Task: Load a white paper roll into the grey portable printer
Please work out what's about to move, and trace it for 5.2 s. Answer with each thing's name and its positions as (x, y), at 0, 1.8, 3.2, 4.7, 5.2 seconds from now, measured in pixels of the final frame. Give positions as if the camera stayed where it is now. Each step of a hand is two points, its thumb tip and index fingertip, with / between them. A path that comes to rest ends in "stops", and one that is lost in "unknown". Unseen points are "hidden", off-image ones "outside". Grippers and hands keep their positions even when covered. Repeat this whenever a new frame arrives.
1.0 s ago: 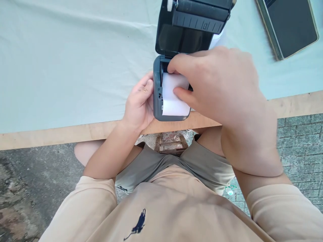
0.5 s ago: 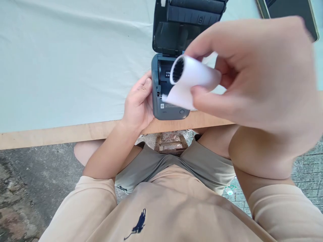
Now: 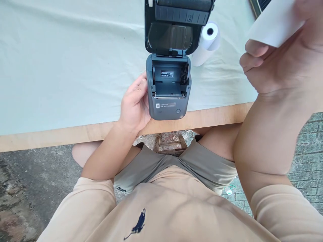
white paper roll with wide black core: (278, 22) hidden hidden (247, 38) (247, 38)
white paper roll with narrow core: (206, 43) (206, 43) (186, 62) (175, 80) (174, 81)
right hand: (293, 3)/(259, 11) (209, 43)/(206, 19) (190, 58)/(166, 29) (187, 89)/(177, 74) (195, 82)/(180, 77)

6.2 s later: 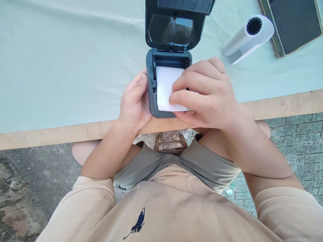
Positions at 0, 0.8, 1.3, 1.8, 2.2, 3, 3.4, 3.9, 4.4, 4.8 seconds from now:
white paper roll with narrow core: (170, 84) (169, 86) (171, 87) (173, 89) (173, 104) (173, 106) (170, 107) stops
left hand: (147, 72)/(161, 70) (145, 71)/(159, 74) (168, 101)/(161, 75) (168, 101)/(164, 73) (167, 99)/(163, 78) (172, 104)/(163, 73) (170, 102)/(162, 74) (170, 100)/(162, 75) (160, 86)/(164, 72) (150, 74)/(166, 72)
right hand: (179, 100)/(176, 101) (170, 105)/(173, 109) (189, 100)/(188, 89) (206, 65)/outside (186, 78)/(178, 68) (179, 86)/(175, 53) (173, 107)/(175, 52) (178, 96)/(173, 57) (179, 92)/(173, 57) (179, 88)/(173, 55)

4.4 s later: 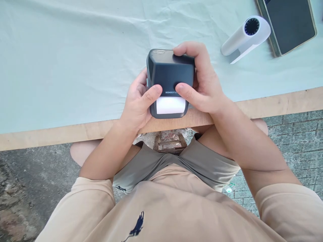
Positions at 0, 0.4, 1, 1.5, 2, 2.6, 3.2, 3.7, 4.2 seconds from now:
white paper roll with narrow core: (171, 106) (171, 105) (169, 106) (170, 107) (170, 104) (171, 105) (175, 88) (176, 86) (175, 84)
left hand: (161, 84)/(164, 71) (151, 73)/(166, 71) (146, 71)/(162, 73) (147, 71)/(167, 69) (145, 72)/(163, 67) (147, 69)/(162, 63) (150, 72)/(161, 67) (151, 72)/(163, 74) (150, 71)/(163, 69)
right hand: (179, 90)/(174, 56) (180, 87)/(173, 54) (172, 108)/(173, 52) (165, 96)/(176, 49) (171, 103)/(168, 61) (177, 102)/(169, 62) (208, 65)/(190, 40) unknown

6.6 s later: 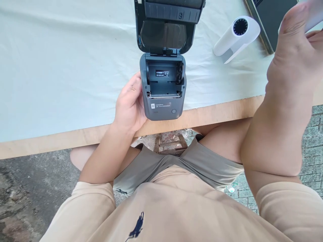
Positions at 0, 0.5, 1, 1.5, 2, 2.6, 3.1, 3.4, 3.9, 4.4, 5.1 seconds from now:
white paper roll with wide black core: (235, 38) (235, 38) (235, 38) (235, 37) (179, 73) (165, 79) (162, 91) (161, 91) (161, 88) (164, 89) (166, 104)
left hand: (138, 74)/(153, 74) (139, 73)/(154, 73) (139, 74)/(154, 74) (139, 74)/(154, 74) (139, 74)/(154, 73) (139, 73)/(153, 72) (140, 74)/(152, 71) (139, 75)/(150, 70) (162, 100)/(152, 73) (161, 99)/(154, 70) (159, 96)/(154, 73)

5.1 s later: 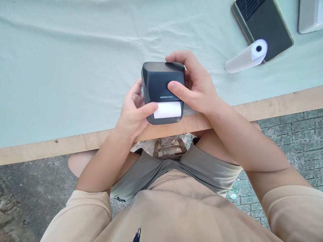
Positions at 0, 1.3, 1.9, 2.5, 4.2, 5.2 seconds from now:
white paper roll with wide black core: (167, 110) (164, 112) (165, 114) (165, 112) (167, 95) (198, 72)
left hand: (161, 102)/(156, 81) (140, 81)/(157, 81) stops
right hand: (167, 86)/(165, 63) (162, 106)/(161, 66) (156, 102)/(155, 71) (161, 112)/(155, 75) (198, 78)/(176, 70) (196, 79)/(192, 60)

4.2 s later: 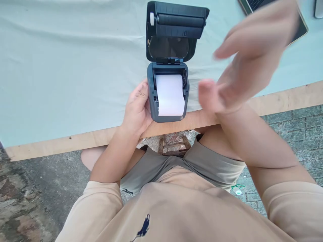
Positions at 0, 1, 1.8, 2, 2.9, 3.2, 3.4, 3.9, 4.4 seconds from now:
white paper roll with wide black core: (170, 91) (199, 68) (216, 55) (210, 56) (202, 51) stops
right hand: (198, 74)/(178, 67) (198, 74)/(193, 56) (198, 54)/(217, 41) (193, 56)/(209, 44) (201, 65)/(204, 34) (198, 63)/(199, 46) (198, 65)/(199, 40) (265, 27)/outside (245, 60)/(275, 14)

